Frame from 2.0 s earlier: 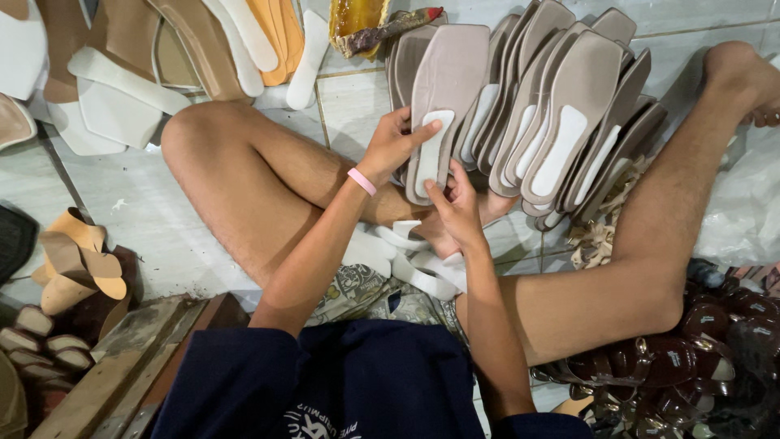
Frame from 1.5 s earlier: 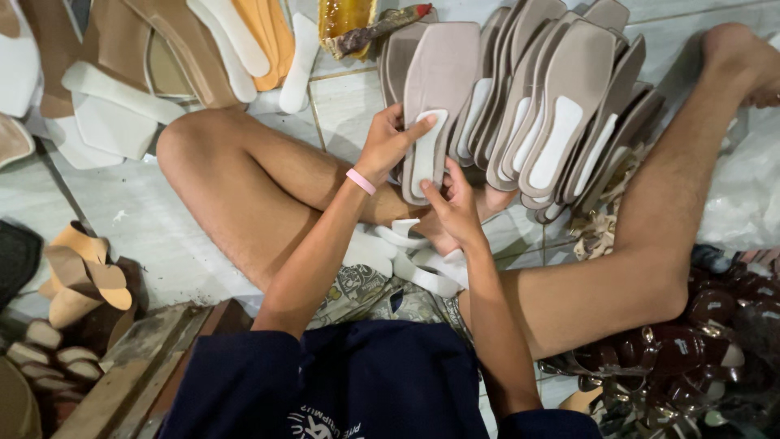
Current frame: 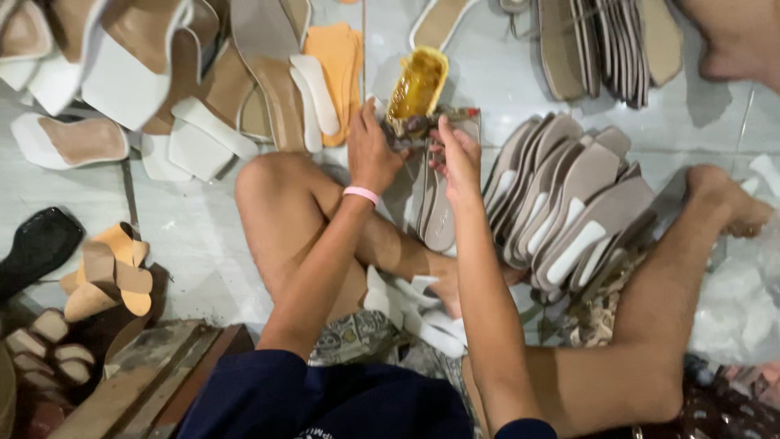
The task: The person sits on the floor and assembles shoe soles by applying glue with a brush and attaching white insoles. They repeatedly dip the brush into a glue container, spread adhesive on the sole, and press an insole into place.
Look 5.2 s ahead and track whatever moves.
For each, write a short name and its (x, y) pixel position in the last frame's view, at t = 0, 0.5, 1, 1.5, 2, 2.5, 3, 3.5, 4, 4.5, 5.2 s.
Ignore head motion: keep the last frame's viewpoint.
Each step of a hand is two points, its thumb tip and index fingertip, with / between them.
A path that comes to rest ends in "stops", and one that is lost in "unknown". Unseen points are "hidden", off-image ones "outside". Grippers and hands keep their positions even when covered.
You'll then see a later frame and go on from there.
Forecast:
red-tipped glue brush: (436, 119) (439, 123) (445, 68) (428, 89) (428, 88) (429, 86) (440, 89) (540, 155) (480, 204) (466, 215) (458, 243)
yellow glue container: (417, 88) (409, 71) (408, 78) (411, 75) (411, 79) (412, 83) (413, 87) (416, 98) stops
left hand: (410, 150)/(373, 100) (415, 138)/(387, 90) (413, 140)/(386, 94) (416, 138)/(387, 93) (414, 140)/(387, 95) (414, 141)/(386, 96) (414, 143)/(385, 97) (417, 151)/(378, 110) (435, 180)/(447, 161) stops
right hand: (444, 117)/(435, 126) (444, 122)/(449, 114) (441, 70)/(450, 61) (420, 91)/(428, 80) (419, 94)/(426, 82) (422, 91)/(429, 82) (438, 89)/(444, 81) (544, 157)/(550, 148) (475, 207)/(481, 197) (469, 219)/(467, 205) (457, 242)/(458, 230)

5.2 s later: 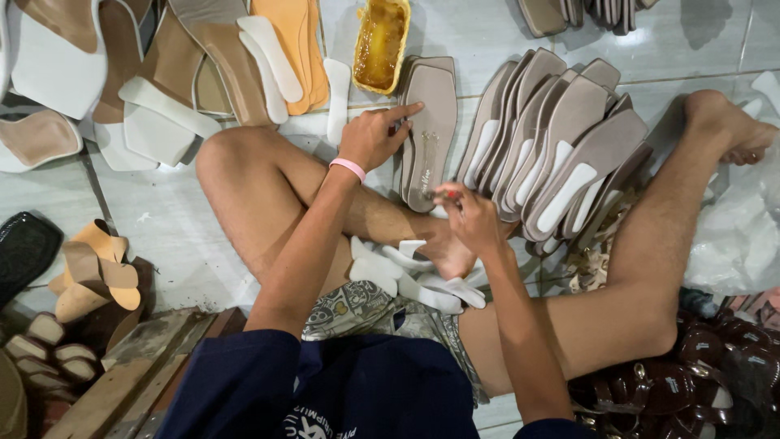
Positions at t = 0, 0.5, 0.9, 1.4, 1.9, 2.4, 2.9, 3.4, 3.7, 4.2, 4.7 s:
red-tipped glue brush: (444, 195) (449, 134) (440, 150) (442, 211) (454, 133) (448, 210) (439, 218) (440, 132) (455, 134) (464, 172) (434, 88)
left hand: (409, 125)/(420, 107) (407, 123)/(418, 104) (407, 121)/(418, 101) (406, 125)/(419, 106) (408, 125)/(419, 105) (406, 124)/(419, 105) (408, 124)/(420, 105) (409, 125)/(421, 105) (407, 124)/(419, 104) (409, 126)/(421, 106) (399, 158)/(392, 153)
right hand: (444, 195)/(443, 182) (448, 139)/(451, 127) (445, 153)/(443, 141) (445, 209)/(440, 197) (455, 139)/(455, 126) (449, 210)/(447, 199) (444, 215)/(439, 204) (441, 134)/(443, 120) (459, 135)/(456, 123) (459, 176)/(459, 167) (441, 71)/(474, 54)

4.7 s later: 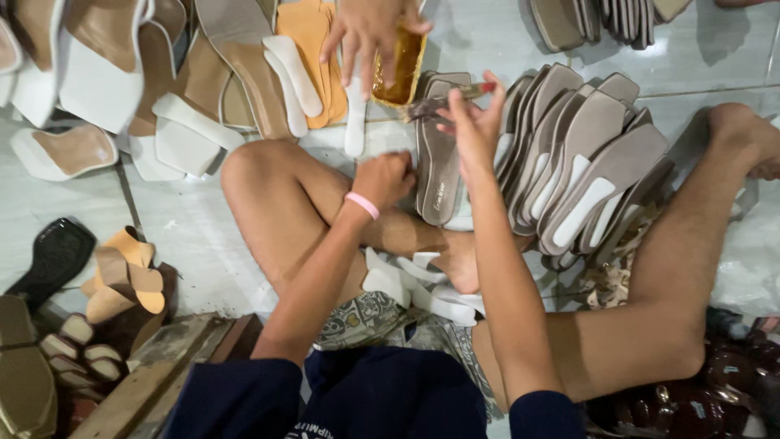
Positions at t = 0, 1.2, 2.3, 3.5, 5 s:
red-tipped glue brush: (448, 101) (427, 93) stops
white insole pad: hidden (417, 291) (460, 174) (449, 183) (445, 181)
left hand: (413, 170)/(406, 165) (429, 192)/(418, 193) (469, 165)/(466, 137) (454, 173)/(457, 151) (439, 199)/(447, 162)
right hand: (456, 85)/(490, 67) (420, 294)/(420, 285) (457, 208)/(461, 194) (443, 211)/(463, 187) (442, 212)/(459, 185)

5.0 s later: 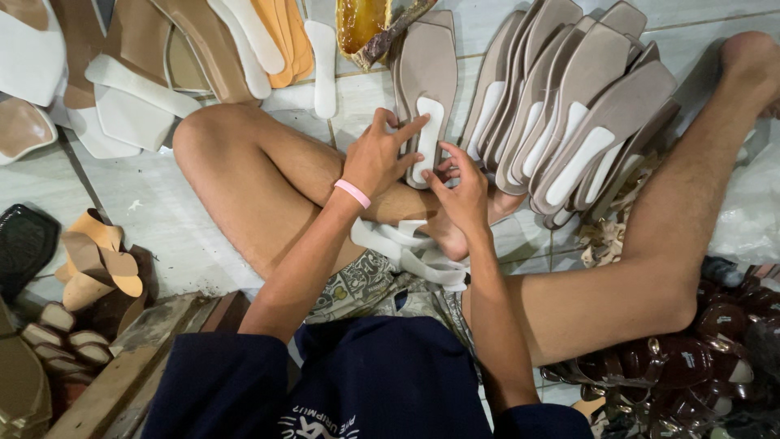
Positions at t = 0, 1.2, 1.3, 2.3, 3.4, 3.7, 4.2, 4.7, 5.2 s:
left hand: (419, 160)/(426, 117) (421, 162)/(430, 119) (422, 162)/(431, 119) (408, 152)/(406, 137) (442, 122)/(430, 118) (442, 118)/(435, 113) (441, 118)/(434, 113) (443, 116)/(435, 112) (446, 126)/(437, 113)
right hand: (424, 174)/(441, 143) (426, 173)/(434, 143) (426, 173)/(434, 142) (432, 171)/(443, 150) (432, 179)/(438, 156) (434, 177)/(438, 158) stops

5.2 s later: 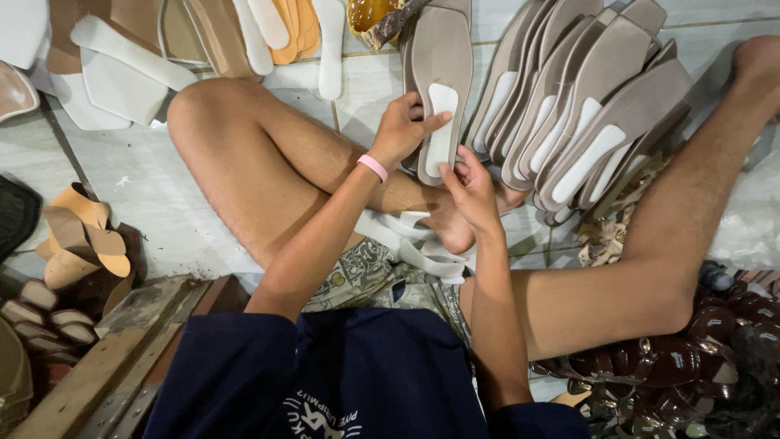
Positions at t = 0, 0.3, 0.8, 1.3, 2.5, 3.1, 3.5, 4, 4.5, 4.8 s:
left hand: (452, 113)/(443, 99) (451, 117)/(444, 98) (453, 109)/(449, 95) (452, 111)/(450, 97) (455, 105)/(455, 96) (454, 105)/(454, 94) (454, 106)/(455, 95) (465, 123)/(460, 101) (458, 103)/(458, 107) (455, 104)/(456, 108)

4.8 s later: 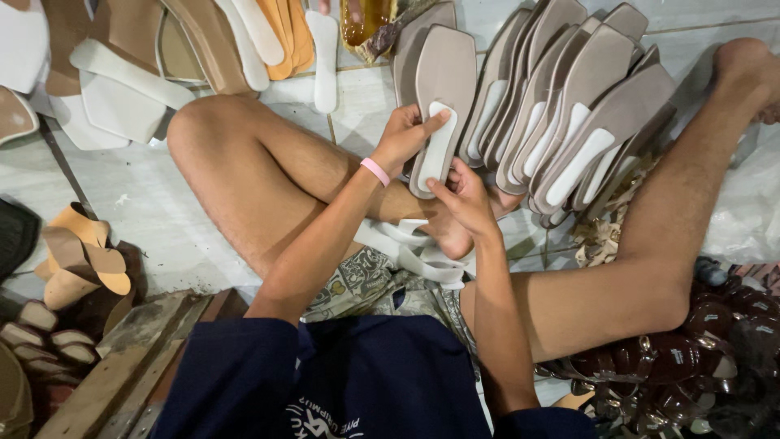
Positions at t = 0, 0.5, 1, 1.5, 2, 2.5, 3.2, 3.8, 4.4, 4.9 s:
red-tipped glue brush: (390, 34) (390, 34) (390, 34) (390, 34) (390, 34) (407, 14) outside outside outside (522, 35)
yellow glue container: (366, 23) (366, 23) (366, 23) (366, 23) (366, 23) outside outside outside outside outside
taupe sole: (442, 106) (439, 107) (545, 122) (596, 106) stops
white insole pad: (436, 146) (433, 147) (526, 162) (583, 139) stops
left hand: (451, 110)/(451, 113) (452, 118)/(452, 114) (446, 133)/(448, 114) (421, 175)/(420, 154) (409, 250)/(416, 224) (396, 46)/outside (386, 34)/outside (388, 33)/outside (387, 32)/outside (392, 39)/outside
right hand: (428, 180)/(431, 156) (427, 183)/(430, 159) (511, 203)/(522, 180) (552, 229)/(568, 220) (485, 184)/(485, 175) outside/(404, 6) outside outside outside (534, 20)/(540, 10)

